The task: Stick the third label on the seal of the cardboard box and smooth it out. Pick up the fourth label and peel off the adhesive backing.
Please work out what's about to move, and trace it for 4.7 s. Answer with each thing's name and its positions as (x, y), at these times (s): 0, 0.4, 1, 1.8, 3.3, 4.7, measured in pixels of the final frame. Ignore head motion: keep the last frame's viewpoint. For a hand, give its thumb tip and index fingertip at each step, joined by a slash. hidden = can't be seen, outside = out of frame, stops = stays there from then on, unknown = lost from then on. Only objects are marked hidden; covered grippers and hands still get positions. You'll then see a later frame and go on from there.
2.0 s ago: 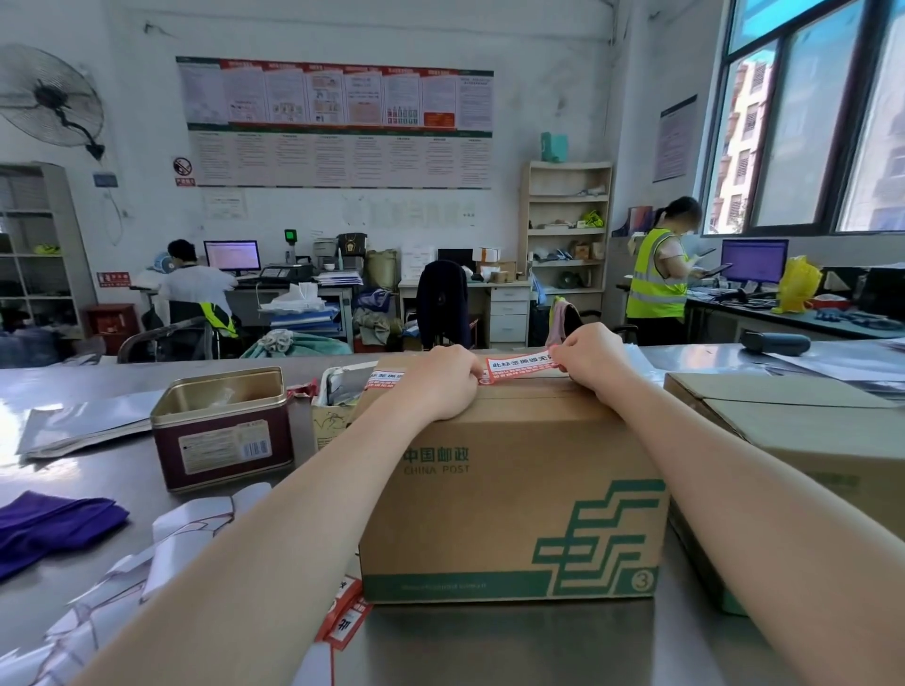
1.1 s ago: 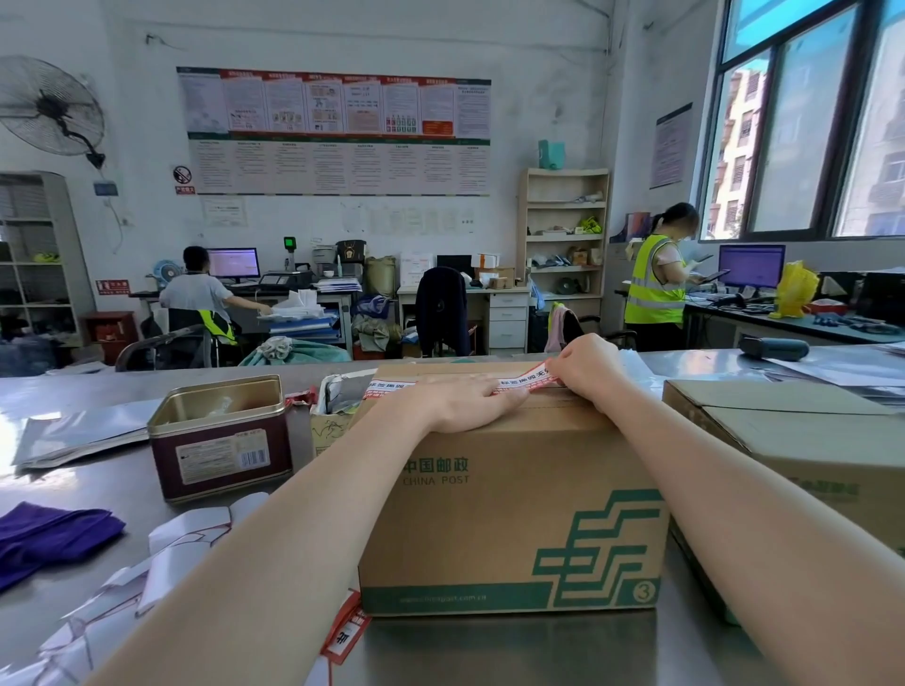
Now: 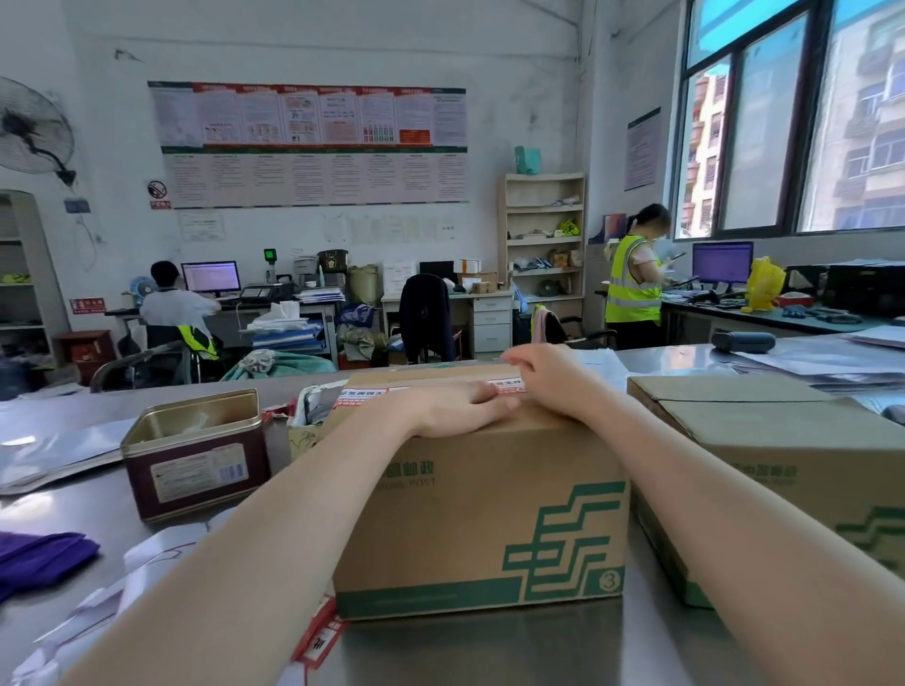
red and white seal label: (501, 386) (478, 388) hidden hidden hidden hidden
red and white seal label: hidden hidden (283, 637) (224, 674) (282, 640) (251, 656)
left hand: (519, 399)/(503, 389) (470, 407)/(462, 408) (252, 618)/(255, 565) (155, 659)/(177, 602) (226, 650)/(231, 637) (244, 667)/(255, 667)
right hand: (525, 361)/(501, 358) (508, 403)/(485, 413) (318, 639)/(309, 639) outside/(230, 654) (326, 587)/(327, 580) (259, 675)/(252, 664)

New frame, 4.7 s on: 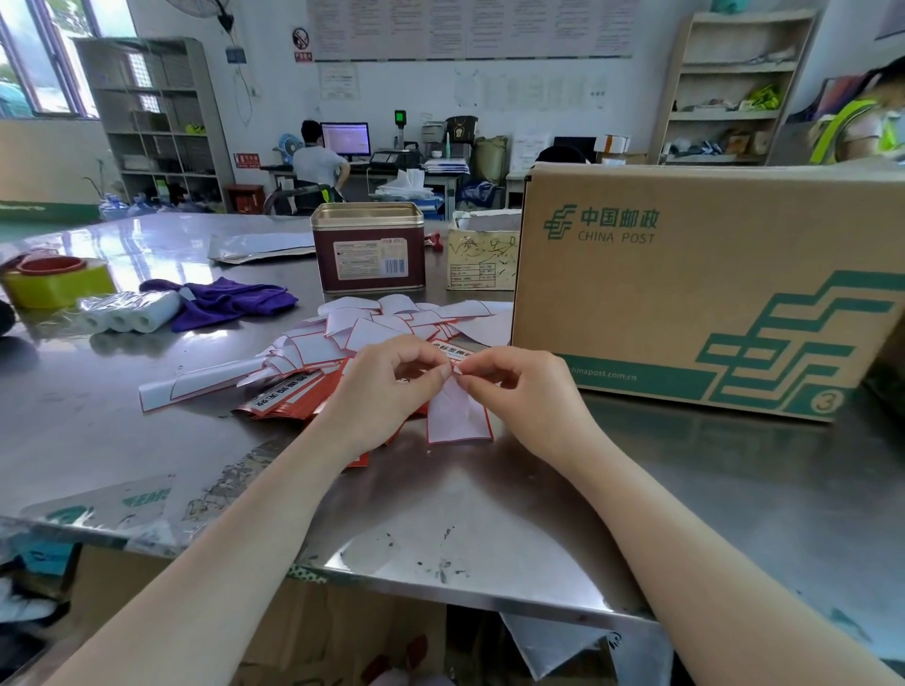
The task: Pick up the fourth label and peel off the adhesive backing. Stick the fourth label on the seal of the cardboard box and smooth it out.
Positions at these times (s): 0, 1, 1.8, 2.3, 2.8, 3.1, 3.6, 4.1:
red and white seal label: (452, 361) (461, 354) (500, 309) (482, 330) (481, 326) (458, 327) (469, 335) (578, 140)
white label backing paper: hidden (412, 345) (353, 328) (358, 318) stops
left hand: (446, 368)/(456, 369) (383, 336)/(388, 346) (304, 328)/(295, 335) (420, 340)/(399, 271) (430, 333)/(427, 330) (411, 319)/(421, 310) (429, 326)/(431, 324) (514, 148)/(499, 167)
right hand: (460, 376)/(453, 368) (497, 350)/(475, 366) (570, 287)/(535, 300) (502, 305)/(492, 298) (541, 300)/(519, 300) (513, 307)/(504, 323) (517, 332)/(508, 341) (657, 106)/(647, 122)

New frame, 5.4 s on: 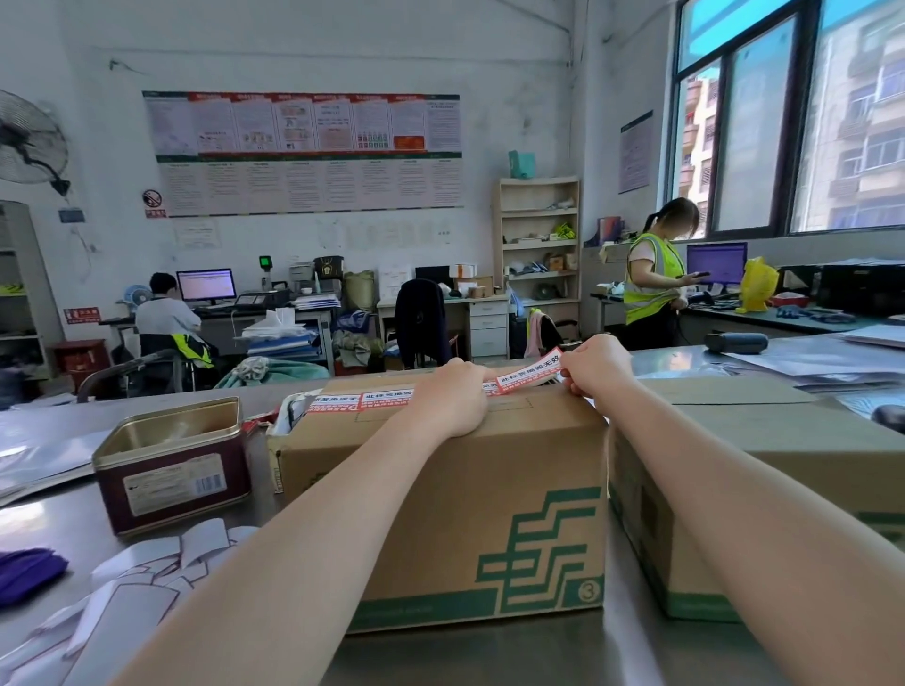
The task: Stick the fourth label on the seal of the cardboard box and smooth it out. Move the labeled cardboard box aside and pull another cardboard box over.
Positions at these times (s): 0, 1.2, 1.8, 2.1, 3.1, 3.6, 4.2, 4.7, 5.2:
large China Post cardboard box (size 3): (452, 498) (452, 498) (452, 498) (452, 498) (459, 476) (439, 450) stops
small China Post cardboard box (size 2): (771, 484) (771, 484) (771, 484) (771, 484) (771, 484) (769, 506) (807, 556) (715, 666) (495, 622)
left hand: (473, 384)/(500, 367) (528, 396)/(527, 388) (521, 392)/(530, 388) (519, 413)/(497, 404) (505, 443)/(476, 380) (687, 418)/(654, 386) (720, 421)/(724, 446) (603, 524)/(593, 538) (376, 515)/(362, 523)
right hand: (569, 358)/(564, 370) (581, 385)/(581, 388) (533, 368)/(538, 387) (538, 378)/(542, 388) (575, 384)/(565, 403) (828, 411)/(814, 425) outside (864, 525)/(858, 540) (582, 488)/(590, 500)

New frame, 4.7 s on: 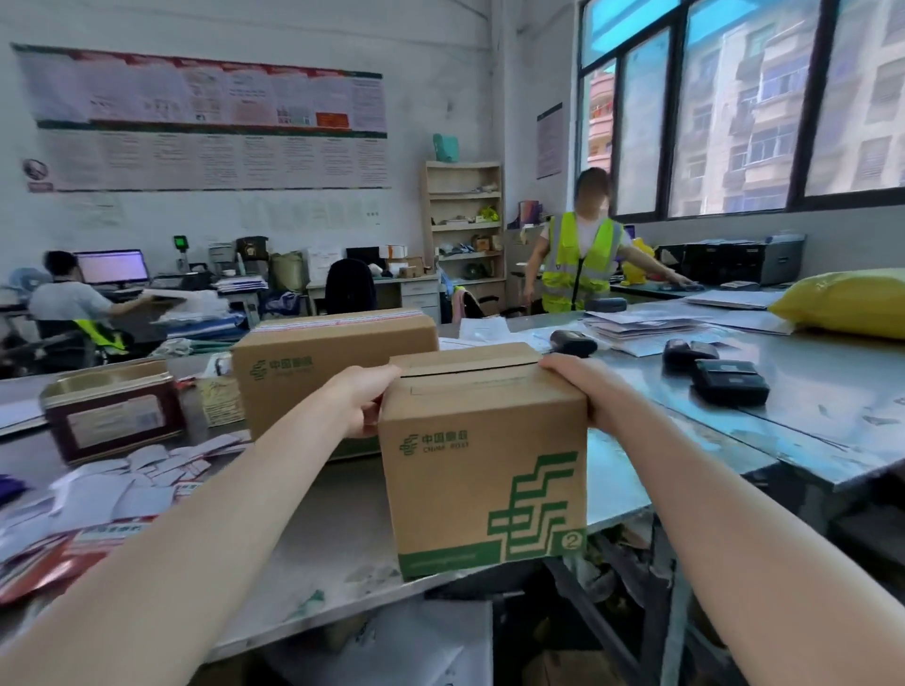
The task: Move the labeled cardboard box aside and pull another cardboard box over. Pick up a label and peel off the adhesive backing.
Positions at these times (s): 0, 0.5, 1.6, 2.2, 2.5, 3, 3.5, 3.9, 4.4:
small China Post cardboard box (size 2): (484, 460) (363, 461) (383, 437) stops
red and white seal label: hidden hidden hidden (129, 531) (116, 501) (109, 499) (119, 496) (114, 495) (132, 493)
left hand: (407, 375)/(404, 385) (273, 383)/(266, 393) (112, 460)/(132, 462) (87, 515)/(86, 499) (85, 498)/(88, 485) (77, 497)/(78, 506) (73, 496)/(89, 497) (67, 496)/(79, 494) (95, 500)/(101, 506)
right hand: (537, 363)/(544, 376) (406, 365)/(416, 376) (146, 453)/(150, 460) (127, 519)/(140, 501) (133, 493)/(153, 480) (151, 475)/(161, 477) (163, 467)/(169, 468) (152, 471)/(165, 469) (162, 474)/(171, 469)

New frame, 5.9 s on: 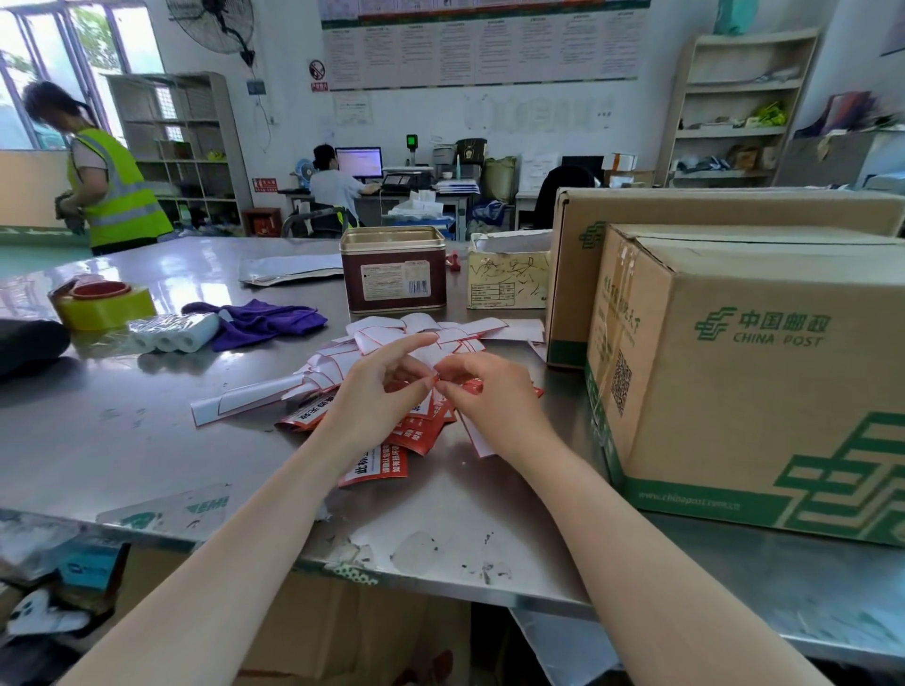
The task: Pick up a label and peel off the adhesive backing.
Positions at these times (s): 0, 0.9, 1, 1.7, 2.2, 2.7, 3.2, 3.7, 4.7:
left hand: (431, 377)/(444, 331) (431, 379)/(446, 343) (431, 380)/(446, 343) (430, 373)/(441, 337) (432, 372)/(440, 340) (431, 375)/(439, 344) (426, 377)/(445, 363) (432, 372)/(432, 372) (419, 367)/(425, 364)
right hand: (437, 378)/(432, 363) (443, 379)/(432, 373) (443, 380)/(432, 373) (442, 373)/(434, 365) (446, 369)/(436, 362) (443, 373)/(435, 366) (453, 360)/(444, 362) (453, 361)/(443, 342) (453, 370)/(427, 325)

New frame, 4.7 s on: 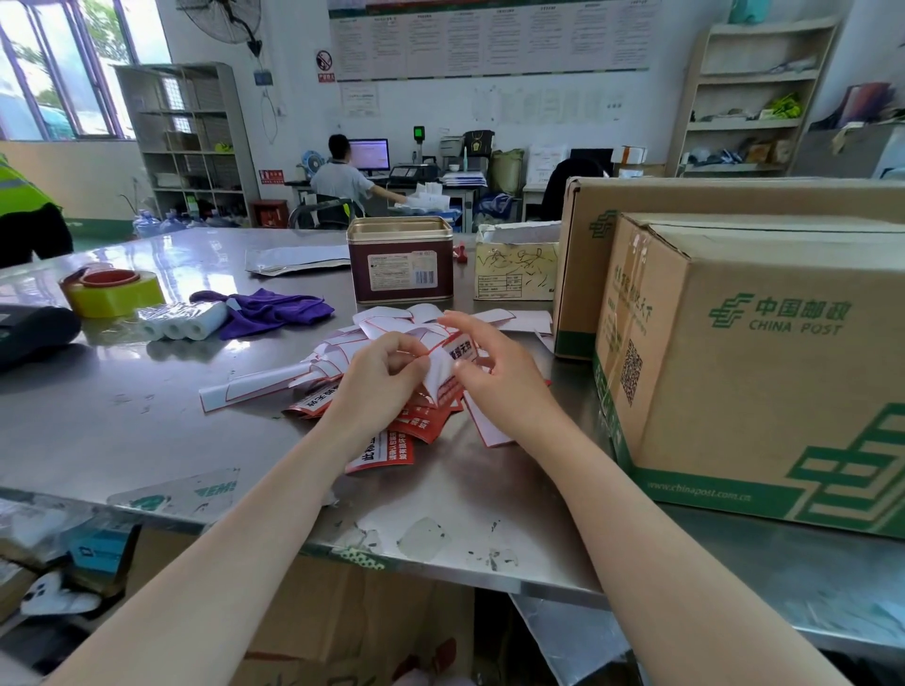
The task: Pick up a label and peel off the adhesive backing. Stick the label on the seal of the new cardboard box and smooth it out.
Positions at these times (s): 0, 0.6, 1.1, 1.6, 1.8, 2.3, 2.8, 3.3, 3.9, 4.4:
red and white seal label: (452, 361) (442, 376) (437, 384) (448, 372) (453, 364) (480, 331) (495, 323) (488, 333) (496, 325) (478, 298)
white label backing paper: (436, 371) (421, 366) (419, 359) (411, 358) (411, 353) (380, 310) (392, 332) hidden hidden hidden
left hand: (426, 355)/(432, 353) (395, 349)/(429, 358) (399, 344)/(431, 360) (369, 350)/(406, 352) (365, 358)/(405, 356) (365, 331)/(366, 310) (389, 331)/(365, 313) (461, 304)/(446, 311) (454, 311)/(448, 321) (435, 277)/(440, 319)
right hand: (461, 359)/(435, 313) (448, 364)/(426, 322) (464, 368)/(431, 339) (452, 358)/(432, 350) (461, 352)/(436, 340) (493, 317)/(489, 311) (505, 326)/(524, 293) (493, 330)/(509, 296) (549, 306)/(543, 312) (527, 275)/(523, 288)

